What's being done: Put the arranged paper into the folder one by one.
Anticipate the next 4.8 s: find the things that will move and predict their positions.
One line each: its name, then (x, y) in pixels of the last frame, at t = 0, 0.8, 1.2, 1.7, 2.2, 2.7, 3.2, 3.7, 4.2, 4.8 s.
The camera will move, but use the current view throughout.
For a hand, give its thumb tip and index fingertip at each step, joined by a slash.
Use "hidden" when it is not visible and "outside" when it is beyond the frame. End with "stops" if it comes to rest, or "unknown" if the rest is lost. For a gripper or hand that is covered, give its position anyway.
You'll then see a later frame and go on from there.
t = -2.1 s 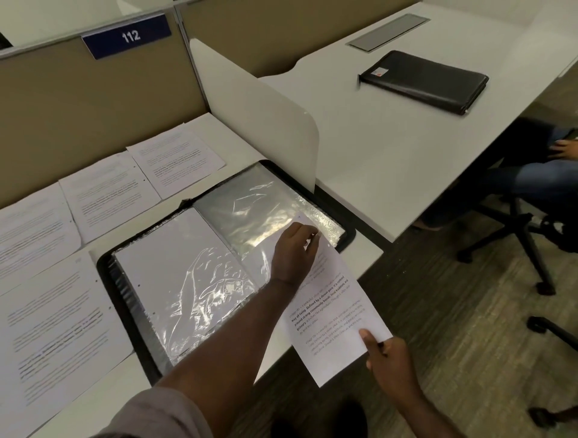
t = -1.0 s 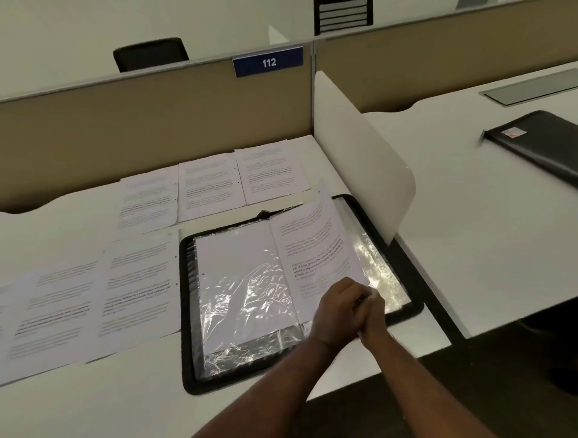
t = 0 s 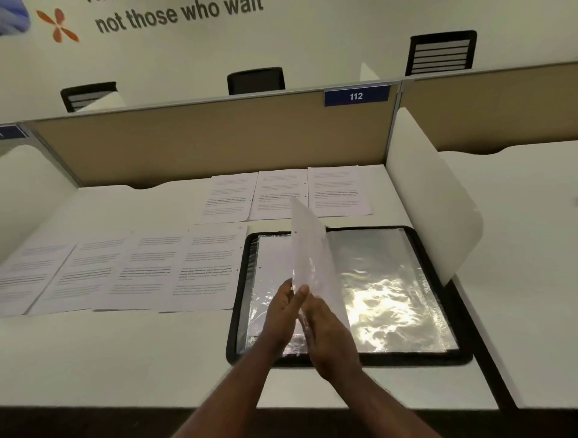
printed paper sheet: (314, 264) (290, 282) stops
printed paper sheet: (229, 198) (229, 198) (229, 198) (229, 198) (229, 198) (229, 198) (228, 199) (222, 190) (227, 200) (342, 278)
clear plastic sleeve: (314, 271) (290, 291) stops
left hand: (308, 288)/(309, 282) (284, 320)/(272, 287) (275, 308)/(270, 285) (226, 258)/(226, 247) (260, 256)/(263, 240) (216, 220)/(208, 212) (207, 212)/(196, 206) (193, 200)/(191, 198) (201, 226)/(202, 220) (291, 290)/(304, 291)
right hand: (298, 318)/(300, 290) (302, 336)/(312, 302) (291, 299)/(308, 281) (266, 266)/(287, 252) (258, 260)/(272, 243) (229, 223)/(244, 212) (240, 207)/(249, 205) (238, 205)/(239, 201) (246, 223)/(251, 224) (350, 323)/(370, 308)

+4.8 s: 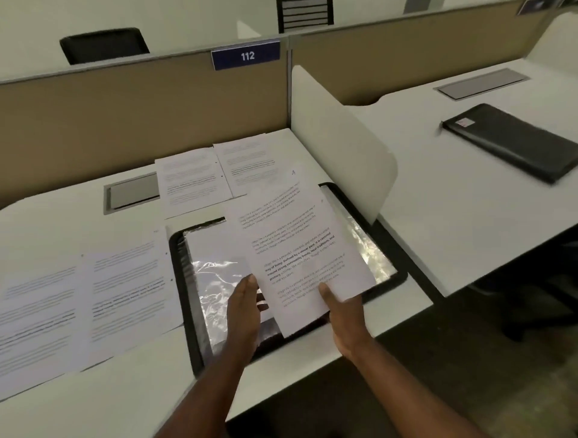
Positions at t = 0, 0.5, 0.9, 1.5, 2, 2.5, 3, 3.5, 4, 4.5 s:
printed paper sheet: (296, 248) (412, 278) (436, 288) (451, 293) (453, 309) (451, 337) (442, 353) (419, 357) (369, 357) (365, 350)
clear plastic sleeve: (361, 244) (361, 244) (302, 241) (308, 246) (306, 240) (304, 237) (307, 234) stops
left hand: (251, 278)/(265, 274) (361, 302)/(344, 270) (354, 301)/(349, 284) (337, 274)/(338, 276) (351, 264)/(338, 265) (354, 248)/(348, 241) (354, 256)/(362, 253) (363, 258)/(362, 250) (370, 251)/(372, 244) (371, 258)/(375, 233)
right hand: (319, 287)/(332, 267) (430, 328)/(447, 307) (453, 338)/(468, 320) (466, 346)/(484, 325) (465, 367)/(491, 347) (459, 403)/(487, 385) (446, 422)/(482, 410) (422, 433)/(448, 427) (377, 422)/(391, 424) (370, 409)/(389, 405)

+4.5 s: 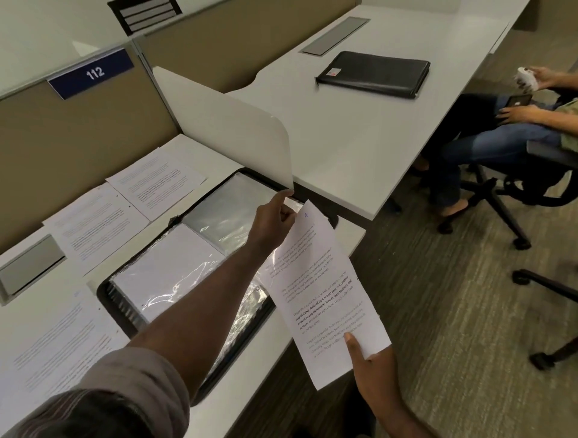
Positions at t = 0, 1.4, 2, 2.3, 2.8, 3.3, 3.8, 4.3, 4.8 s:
printed paper sheet: (321, 294) (326, 304) (316, 305) (329, 301) (324, 304) (322, 293) (302, 272) (260, 241) (239, 224)
clear plastic sleeve: (242, 221) (248, 222) (249, 222) (250, 223) (249, 223) (251, 224) (255, 228) (253, 231) (243, 226)
left hand: (295, 215)/(289, 192) (289, 231)/(289, 234) (291, 223)/(290, 220) (298, 227)/(296, 224) (301, 229)/(300, 228) (304, 228)/(302, 225) (303, 226)/(302, 223) (299, 229)/(296, 225) (294, 227)/(291, 222)
right hand: (343, 338)/(354, 326) (308, 223)/(313, 236) (294, 222)/(304, 211) (306, 231)/(321, 204) (376, 306)/(379, 300) (369, 309)/(368, 309) (350, 284)/(351, 284) (309, 250)/(312, 242) (285, 228)/(283, 231)

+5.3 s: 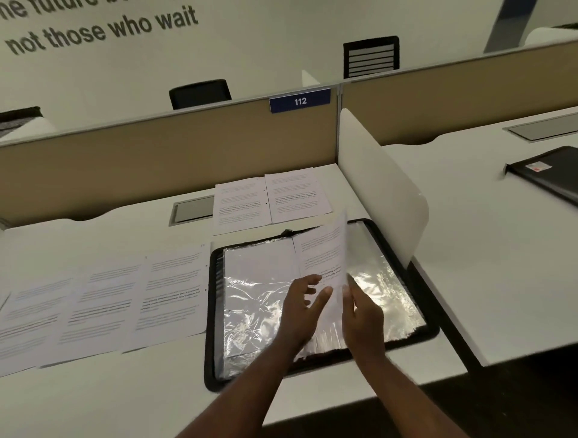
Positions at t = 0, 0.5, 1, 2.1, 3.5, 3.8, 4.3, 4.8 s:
printed paper sheet: (323, 275) (264, 293) stops
printed paper sheet: (241, 205) (241, 205) (241, 205) (238, 201) (340, 277) (415, 305) (449, 334) (442, 336)
clear plastic sleeve: (323, 282) (216, 291) (267, 329) stops
clear plastic sleeve: (384, 280) (384, 280) (384, 280) (384, 280) (384, 280) (384, 280) (334, 273) (332, 272)
left hand: (329, 288)/(321, 277) (195, 277)/(204, 276) (203, 236)/(197, 228) (222, 214)/(212, 208) (308, 302)/(317, 299) (357, 341)/(351, 314) (350, 339)/(348, 340) (356, 350)/(355, 340)
right hand: (345, 289)/(345, 275) (236, 357)/(236, 302) (232, 236)/(248, 218) (261, 208)/(264, 204) (365, 321)/(378, 308) (431, 360)/(456, 343) (465, 396)/(494, 380) (463, 399)/(490, 386)

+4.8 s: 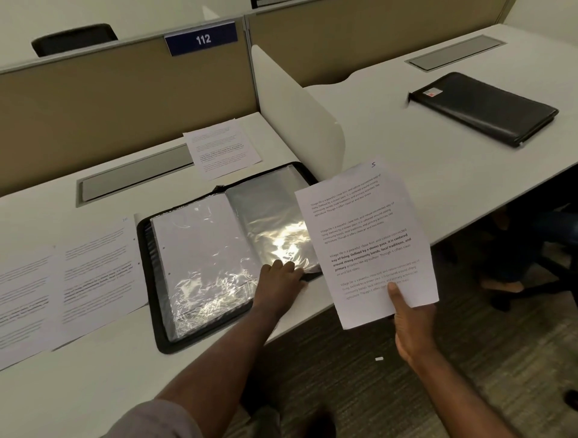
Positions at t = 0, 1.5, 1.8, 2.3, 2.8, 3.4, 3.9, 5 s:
printed paper sheet: (367, 244) (383, 293) (374, 316) (359, 325) (346, 326) (304, 320) (307, 309) (310, 305)
left hand: (300, 277)/(299, 270) (316, 219)/(312, 210) (321, 223)/(320, 215) (325, 229)/(324, 221) (331, 229)/(325, 222) (321, 222)/(326, 217) (329, 234)/(325, 210) (305, 248)/(307, 248)
right hand: (386, 287)/(404, 271) (398, 349)/(421, 334) (388, 372)/(408, 365) (370, 392)/(379, 388) (353, 391)/(361, 392) (305, 368)/(315, 365) (307, 358)/(319, 348) (333, 254)/(331, 253)

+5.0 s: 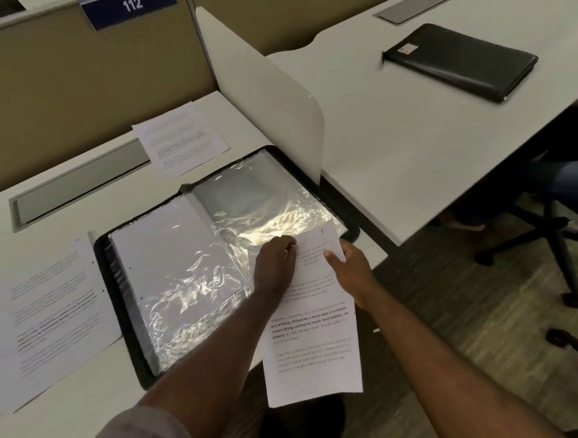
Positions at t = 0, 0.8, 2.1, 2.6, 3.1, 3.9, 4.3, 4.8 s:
printed paper sheet: (309, 316) (319, 307) (322, 302) (305, 276) (276, 242) (253, 209) (218, 213) (171, 261)
clear plastic sleeve: (262, 212) (265, 208) (265, 210) (266, 217) (269, 224) (257, 217) (224, 224) (178, 272)
left hand: (293, 246)/(295, 245) (292, 225)/(294, 224) (308, 230)/(309, 228) (309, 228)/(309, 228) (313, 235)/(312, 232) (290, 229)/(279, 223) (194, 230)/(201, 230) (121, 279)/(100, 275)
right hand: (326, 250)/(323, 248) (301, 227)/(305, 229) (365, 348)/(361, 351) (354, 318)/(351, 321) (321, 276)/(331, 264) (288, 221)/(295, 223) (227, 248)/(221, 227) (161, 297)/(155, 251)

